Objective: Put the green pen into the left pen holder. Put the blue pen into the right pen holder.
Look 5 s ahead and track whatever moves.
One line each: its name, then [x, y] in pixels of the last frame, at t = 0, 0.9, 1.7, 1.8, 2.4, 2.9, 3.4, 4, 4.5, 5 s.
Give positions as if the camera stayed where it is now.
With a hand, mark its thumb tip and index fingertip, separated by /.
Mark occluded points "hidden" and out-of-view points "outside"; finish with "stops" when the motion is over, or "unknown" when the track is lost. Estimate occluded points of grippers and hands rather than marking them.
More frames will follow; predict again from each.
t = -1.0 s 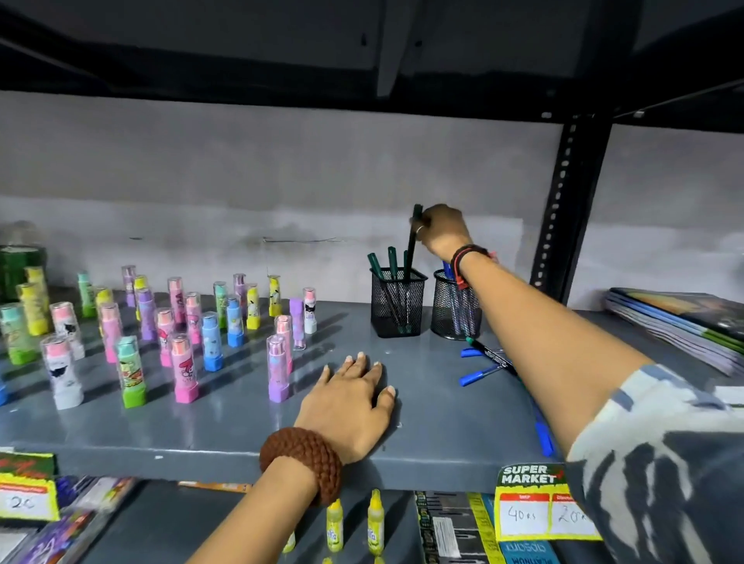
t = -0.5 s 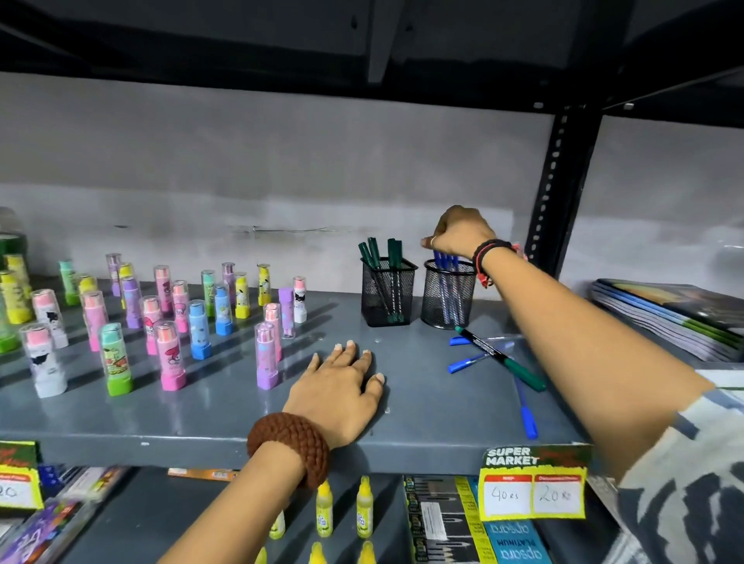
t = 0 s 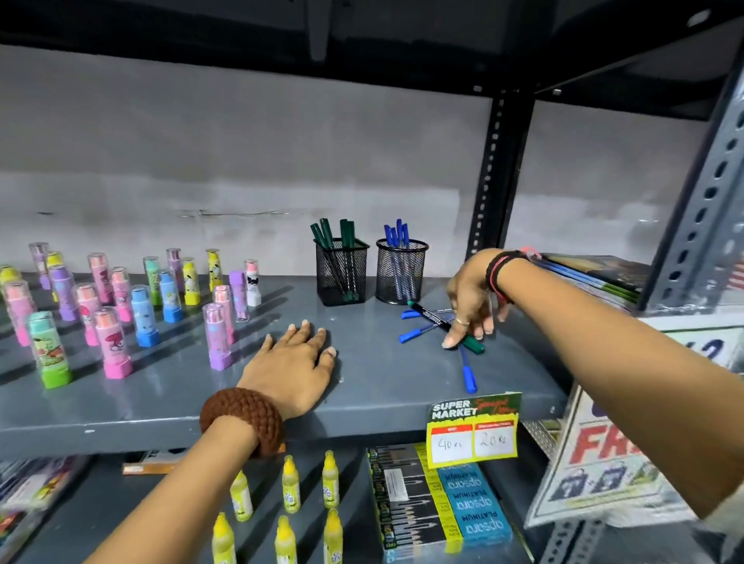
green pen: [446, 328] [364, 185] hidden hidden hidden hidden hidden hidden hidden hidden
blue ballpoint pen: [428, 329] [428, 329] [428, 329] [428, 329] [432, 326] [432, 181] [413, 251] hidden hidden hidden
blue ballpoint pen: [432, 313] [432, 313] [432, 313] [432, 313] [432, 313] [432, 313] [432, 313] [432, 313] [432, 306] [419, 187]
right hand: [446, 346]/[473, 338] [369, 166]/[379, 159] [361, 220]/[355, 202] [366, 219]/[366, 206] [416, 343]/[413, 334] [432, 169]/[432, 162] [406, 231]/[411, 218] [410, 272]/[411, 262] [405, 315]/[408, 315] [420, 161]/[422, 160]

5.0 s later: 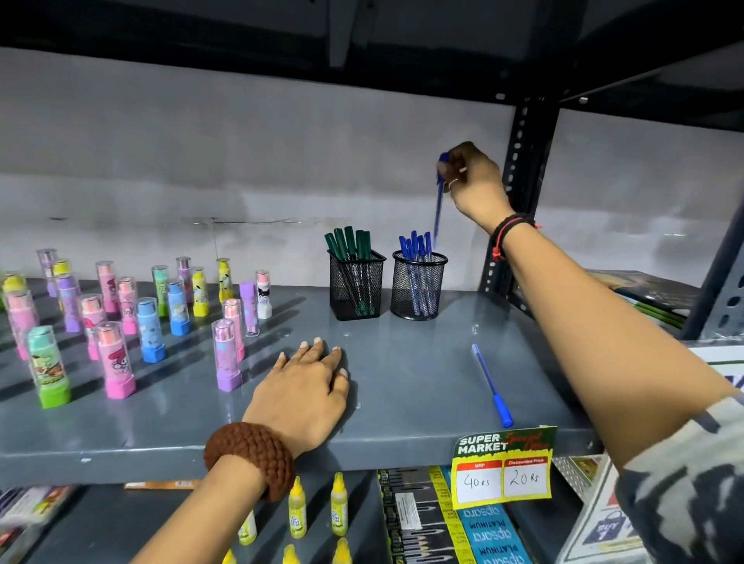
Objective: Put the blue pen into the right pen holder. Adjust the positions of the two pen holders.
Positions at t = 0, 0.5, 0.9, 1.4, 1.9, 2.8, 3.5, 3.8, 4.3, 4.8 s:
blue ballpoint pen: [441, 198] [407, 267] hidden hidden hidden hidden hidden hidden hidden hidden
blue ballpoint pen: [492, 385] [492, 385] [492, 385] [497, 391] [492, 308] [437, 259] hidden hidden hidden hidden
square black mesh pen holder: [356, 286] [356, 286] [356, 286] [356, 286] [356, 286] [356, 286] [358, 286] [358, 286] [363, 302] [389, 350]
round black mesh pen holder: [417, 286] [417, 286] [417, 286] [417, 286] [417, 286] [417, 286] [417, 286] [417, 286] [436, 303] [483, 352]
left hand: [343, 361]/[342, 330] [343, 361]/[342, 329] [343, 362]/[341, 331] [344, 366]/[341, 337] [345, 366]/[343, 338] [345, 362]/[342, 330] [335, 277]/[342, 256] [359, 263]/[360, 251] [358, 277]/[364, 270] [394, 325]/[401, 310]
right hand: [442, 170]/[443, 169] [394, 237]/[403, 233] [426, 249]/[437, 240] [518, 421]/[487, 406] [462, 310]/[463, 295] [432, 238]/[439, 224] [438, 241]/[434, 239] [428, 276]/[427, 261] [460, 279]/[449, 275] [508, 336]/[492, 320]

